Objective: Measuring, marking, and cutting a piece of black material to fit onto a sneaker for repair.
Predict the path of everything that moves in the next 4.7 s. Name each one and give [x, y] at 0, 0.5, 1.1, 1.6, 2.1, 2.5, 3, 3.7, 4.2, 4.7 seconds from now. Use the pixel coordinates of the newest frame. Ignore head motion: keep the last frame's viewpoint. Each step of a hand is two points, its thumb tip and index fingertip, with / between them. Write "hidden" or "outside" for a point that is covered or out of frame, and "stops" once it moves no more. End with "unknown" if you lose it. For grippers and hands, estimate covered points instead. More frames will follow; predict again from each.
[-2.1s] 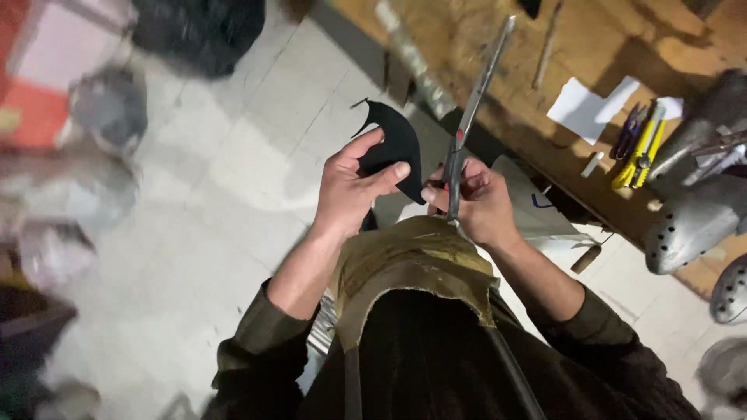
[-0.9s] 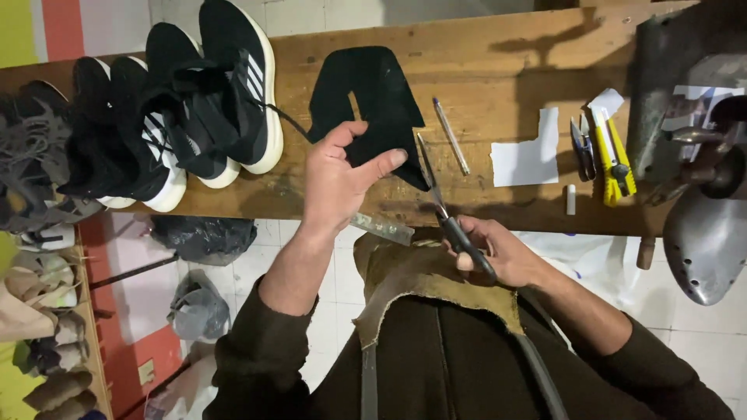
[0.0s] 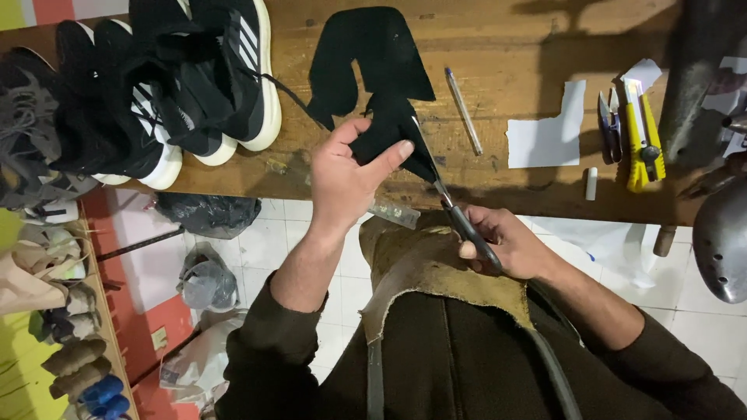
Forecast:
small black material patch: [393, 133] [394, 135] [397, 135] [405, 139] [407, 139] [408, 139] [415, 141] [417, 144] [417, 155] [422, 159]
left hand: [408, 150]/[374, 126] [413, 152]/[379, 130] [412, 152]/[387, 133] [426, 159]/[399, 142] [427, 157]/[403, 144] [428, 146]/[405, 147] [431, 143]/[416, 160] [436, 150]/[422, 162] [418, 149]/[409, 165] [429, 153]/[417, 172]

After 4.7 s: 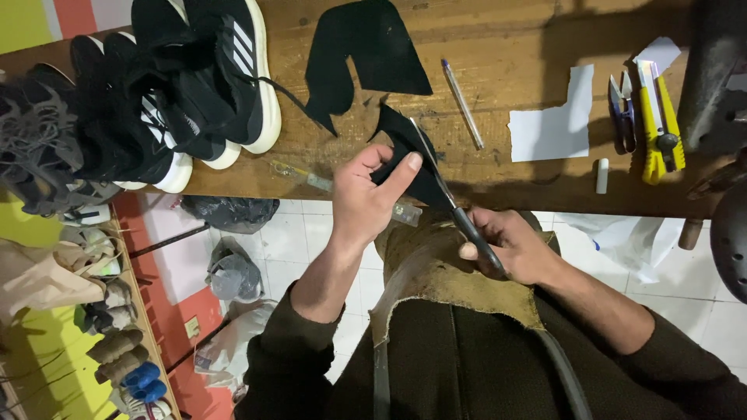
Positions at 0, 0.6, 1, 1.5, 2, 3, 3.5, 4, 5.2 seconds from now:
small black material patch: [412, 159] [411, 155] [411, 161] [422, 167] [423, 165] [427, 167] [428, 164] [430, 163] [355, 152]
large scissors with black and red handles: [449, 198] [450, 194] [450, 198] [451, 193] [452, 192] [453, 191] [453, 190] [452, 186] [514, 85]
left hand: [419, 153]/[407, 173] [414, 151]/[404, 167] [411, 149]/[404, 166] [422, 158]/[409, 171] [422, 156]/[411, 170] [425, 154]/[416, 166] [424, 149]/[415, 163] [424, 145]/[416, 160] [362, 164]/[353, 129]
right hand: [456, 252]/[471, 252] [460, 246]/[473, 248] [459, 251]/[475, 253] [459, 246]/[472, 248] [464, 246]/[476, 247] [460, 245]/[473, 247] [462, 240]/[474, 242] [457, 237]/[471, 239] [523, 123]/[552, 130]

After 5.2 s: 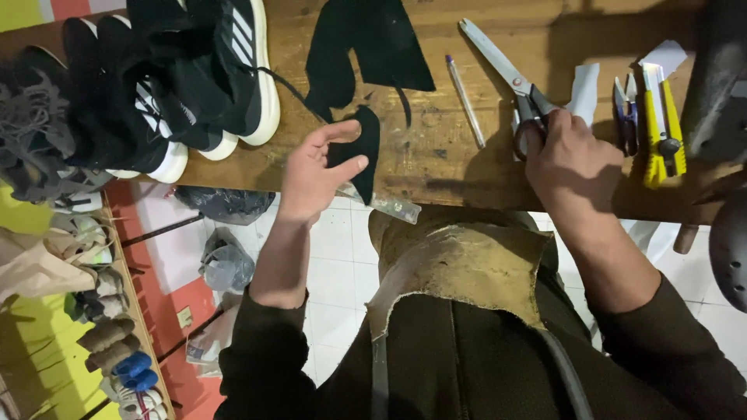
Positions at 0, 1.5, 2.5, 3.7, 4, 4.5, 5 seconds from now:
small black material patch: [357, 149] [252, 164] [263, 176] [380, 185] [355, 173] [344, 172] [389, 169]
clear plastic ruler: [379, 203] [356, 78] [372, 78] stops
ballpoint pen with blue end: [466, 100] [466, 100] hidden hidden hidden [386, 196] [429, 199]
black sneaker with white stripes: [237, 64] [237, 64] [237, 64] [237, 64] [237, 64] [231, 34] [264, 93]
left hand: [365, 161]/[356, 125] [255, 170]/[261, 158] [266, 179]/[277, 166] [182, 161]/[157, 137] [143, 183]/[133, 166] [257, 121]/[227, 89] [252, 185]/[254, 171]
right hand: [527, 125]/[556, 132] [408, 132]/[410, 114] [264, 193]/[267, 164] [382, 206]/[389, 216] [356, 192]/[369, 211] [355, 186]/[349, 192] [399, 192]/[393, 192]

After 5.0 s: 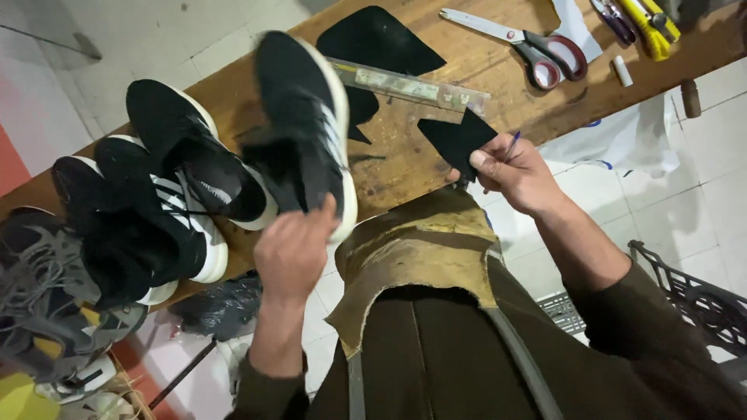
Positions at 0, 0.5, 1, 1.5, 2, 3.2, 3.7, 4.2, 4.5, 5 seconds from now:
small black material patch: [458, 140] [456, 98] [400, 82] [386, 90] [385, 94] [384, 99] [383, 96] [386, 102] stops
ballpoint pen with blue end: [511, 146] [500, 97] [434, 68] [426, 75] [424, 81] [425, 81] [424, 85] [424, 94] stops
black sneaker with white stripes: [303, 134] [383, 178] [380, 152] stops
left hand: [336, 216]/[334, 201] [391, 264]/[396, 252] [345, 120]/[334, 86] [360, 96]/[360, 100] [357, 106]/[358, 105] [358, 115]/[357, 110] [359, 109]/[359, 104] [360, 114]/[359, 111] stops
right hand: [477, 157]/[473, 158] [474, 108]/[471, 114] [414, 94]/[432, 99] [408, 106]/[417, 103] [416, 104]/[406, 90] [416, 105]/[406, 92] [417, 107]/[407, 93] [417, 113]/[410, 98] stops

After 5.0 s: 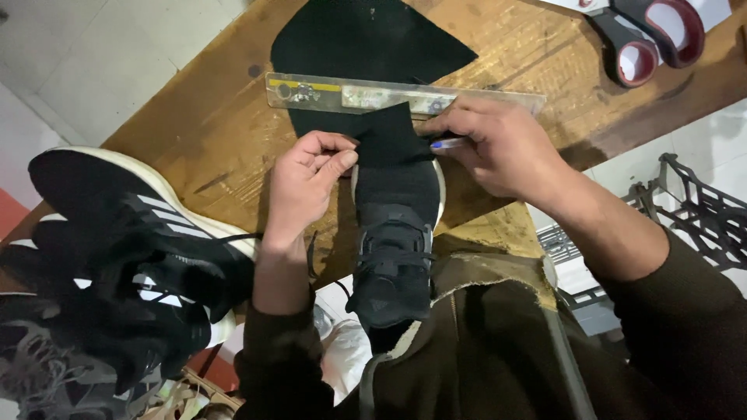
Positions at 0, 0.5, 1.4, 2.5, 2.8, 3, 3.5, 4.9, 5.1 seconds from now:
small black material patch: [389, 135] [390, 134] [395, 155] [318, 99] [318, 110] [324, 121] [329, 119] [299, 135] [308, 130]
ballpoint pen with blue end: [449, 145] [450, 143] [445, 228] [359, 45] [371, 43] [379, 71] [396, 66] [401, 59] [382, 76]
left hand: [354, 155]/[350, 144] [355, 154]/[352, 142] [358, 173]/[348, 163] [307, 146]/[299, 124] [297, 150]/[296, 133] [290, 161]/[294, 148] [307, 166]/[306, 155] [286, 171]/[305, 148] [289, 171]/[319, 150]
right hand: [436, 145]/[429, 131] [436, 145]/[426, 127] [430, 223]/[427, 177] [345, 90]/[348, 85] [347, 107]/[342, 87] [358, 119]/[370, 101] [378, 96]/[369, 89] [351, 123]/[343, 82] [351, 134]/[344, 101]

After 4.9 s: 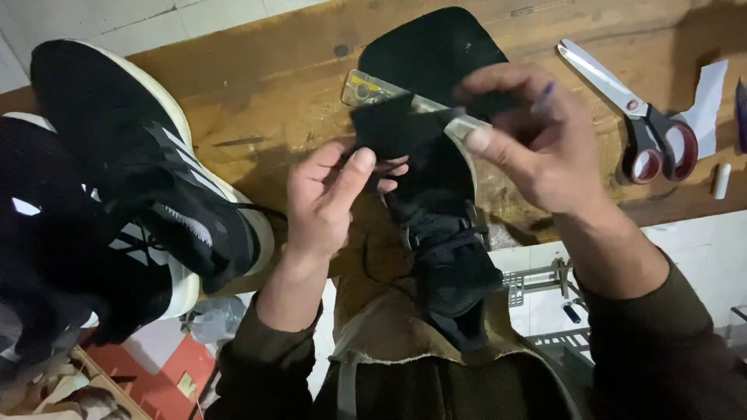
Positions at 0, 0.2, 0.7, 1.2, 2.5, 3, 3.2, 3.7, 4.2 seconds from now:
ballpoint pen with blue end: [544, 99] [495, 104] [496, 98] [491, 103] [504, 113] [495, 119] [494, 118] [487, 113] [494, 116]
left hand: [373, 158]/[387, 142] [377, 160]/[400, 149] [362, 153]/[363, 138] [363, 155]/[361, 147] [366, 153]/[362, 145] [367, 154]/[365, 146] [366, 155]/[363, 147] [362, 157]/[357, 162] [361, 154]/[361, 150]
right hand: [467, 136]/[469, 98] [444, 145]/[443, 113] [442, 128]/[446, 112] [454, 125]/[448, 112] [460, 126]/[457, 116] [460, 133]/[453, 121] stops

